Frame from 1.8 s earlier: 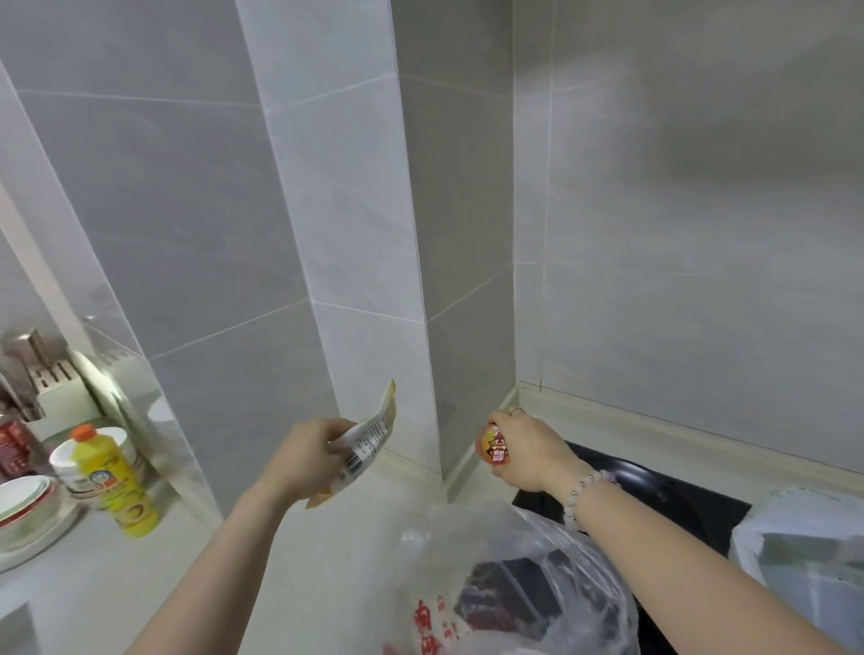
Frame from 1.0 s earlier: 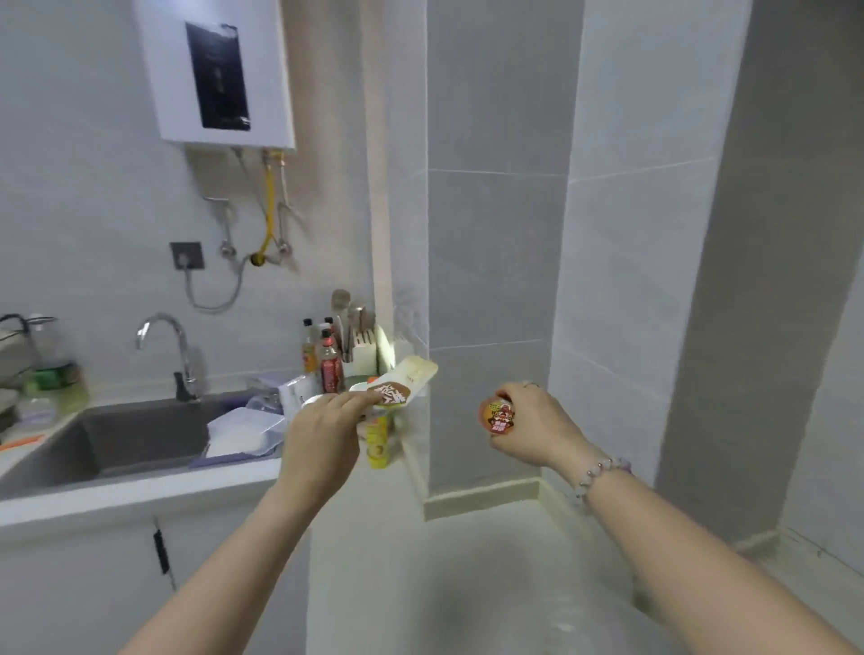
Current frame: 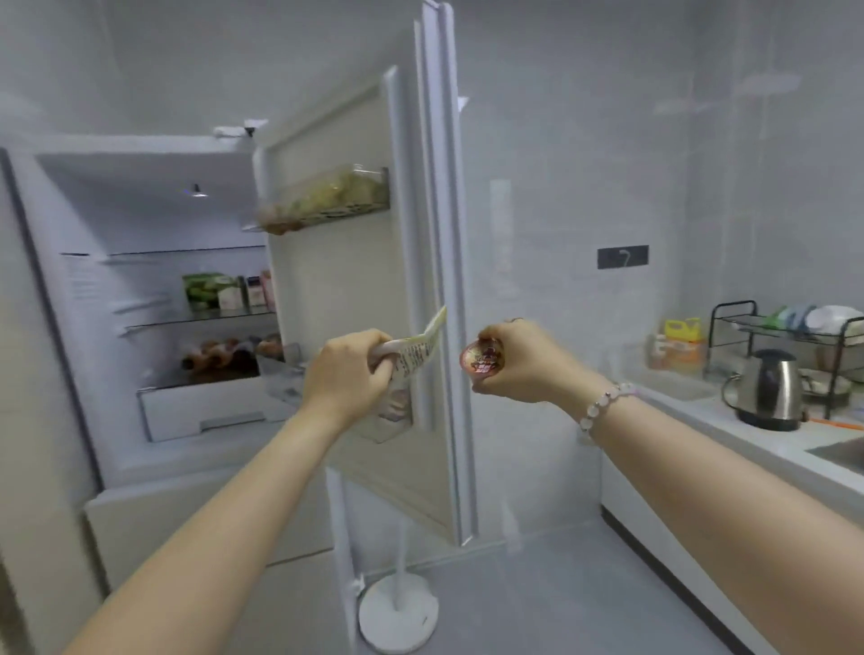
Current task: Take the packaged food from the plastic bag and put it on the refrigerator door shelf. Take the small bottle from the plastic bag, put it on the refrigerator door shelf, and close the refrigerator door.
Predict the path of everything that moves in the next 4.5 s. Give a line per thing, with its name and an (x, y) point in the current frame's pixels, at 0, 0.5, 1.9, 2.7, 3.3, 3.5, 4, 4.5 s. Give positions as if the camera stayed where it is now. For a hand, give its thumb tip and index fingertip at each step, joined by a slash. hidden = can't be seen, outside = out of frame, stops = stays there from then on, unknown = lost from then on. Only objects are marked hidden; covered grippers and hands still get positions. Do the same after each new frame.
cream and brown food pouch: (408, 352) (273, 329) (332, 365) (340, 372) (317, 365) (317, 365) (317, 365) hidden
small cup with red-orange lid: (482, 358) (320, 332) (339, 378) (348, 391) (342, 395) (342, 395) hidden hidden
left hand: (387, 354)/(391, 349) (256, 327)/(264, 326) (331, 361)/(331, 354) (339, 367)/(333, 350) (324, 323)/(316, 298) (344, 320)/(336, 291) (515, 348)/(518, 302) unknown
right hand: (475, 382)/(479, 354) (329, 353)/(343, 339) (352, 404)/(363, 383) (358, 418)/(375, 391) (334, 326)/(334, 298) (352, 306)/(356, 280) (584, 361)/(599, 317) unknown

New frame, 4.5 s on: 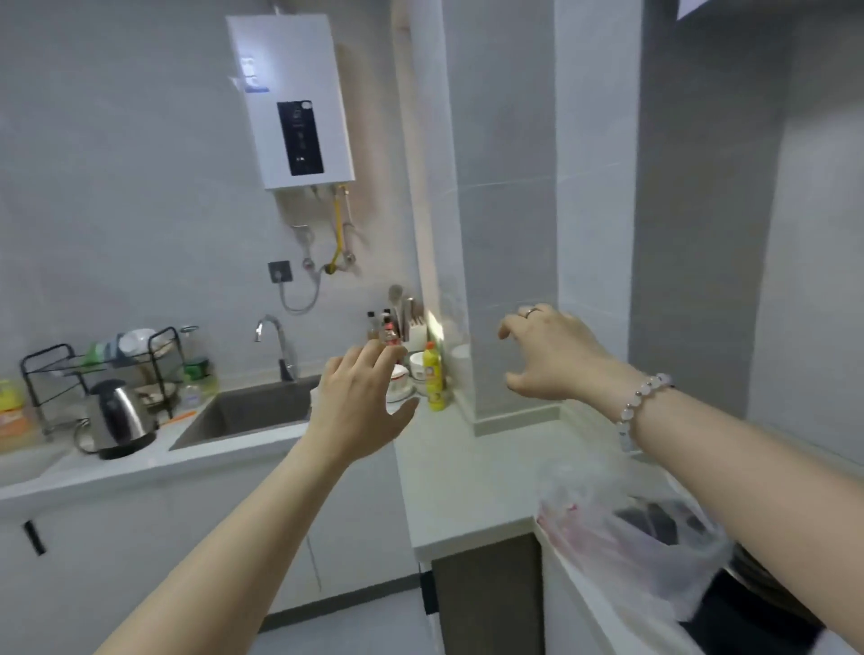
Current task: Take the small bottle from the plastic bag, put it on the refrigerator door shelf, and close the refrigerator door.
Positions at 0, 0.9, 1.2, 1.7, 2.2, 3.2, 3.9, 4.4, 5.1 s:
small blue-labelled container: hidden hidden hidden (621, 464) (595, 445) (543, 408) (292, 418) hidden hidden
clear plastic bag with red print: (632, 537) (632, 537) (615, 530) (623, 506) (621, 540) (616, 479) hidden hidden hidden
left hand: (411, 413)/(400, 368) (602, 457)/(600, 434) (611, 518)/(613, 517) (604, 454)/(618, 430) (622, 492)/(630, 492) (555, 416)/(556, 405) (299, 423)/(290, 408) unknown
right hand: (501, 366)/(494, 326) (637, 469)/(644, 450) (622, 518)/(633, 514) (646, 531)/(638, 469) (639, 566)/(637, 497) (600, 433)/(611, 439) (351, 383)/(336, 367) outside unknown

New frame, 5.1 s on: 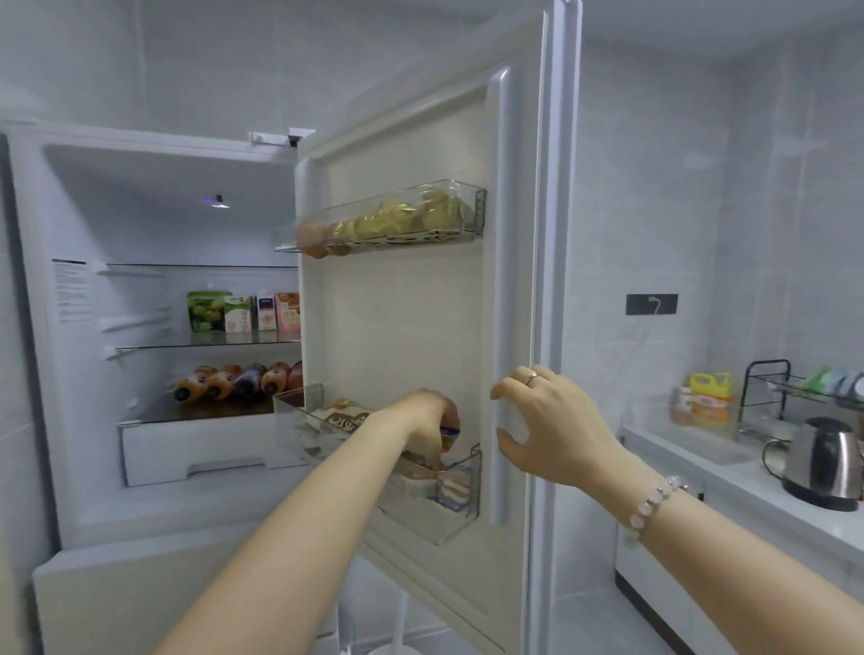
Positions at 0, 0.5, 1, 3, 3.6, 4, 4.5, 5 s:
white refrigerator door: (425, 324) (425, 324) (425, 324) (213, 353) (148, 338) (131, 325) (158, 325) (179, 327)
right hand: (502, 439)/(496, 402) (440, 442)/(432, 407) (423, 406)/(419, 379) outside/(138, 570) (180, 518)/(197, 456) (129, 505)/(158, 433) (166, 455)/(175, 395) (164, 450)/(178, 394)

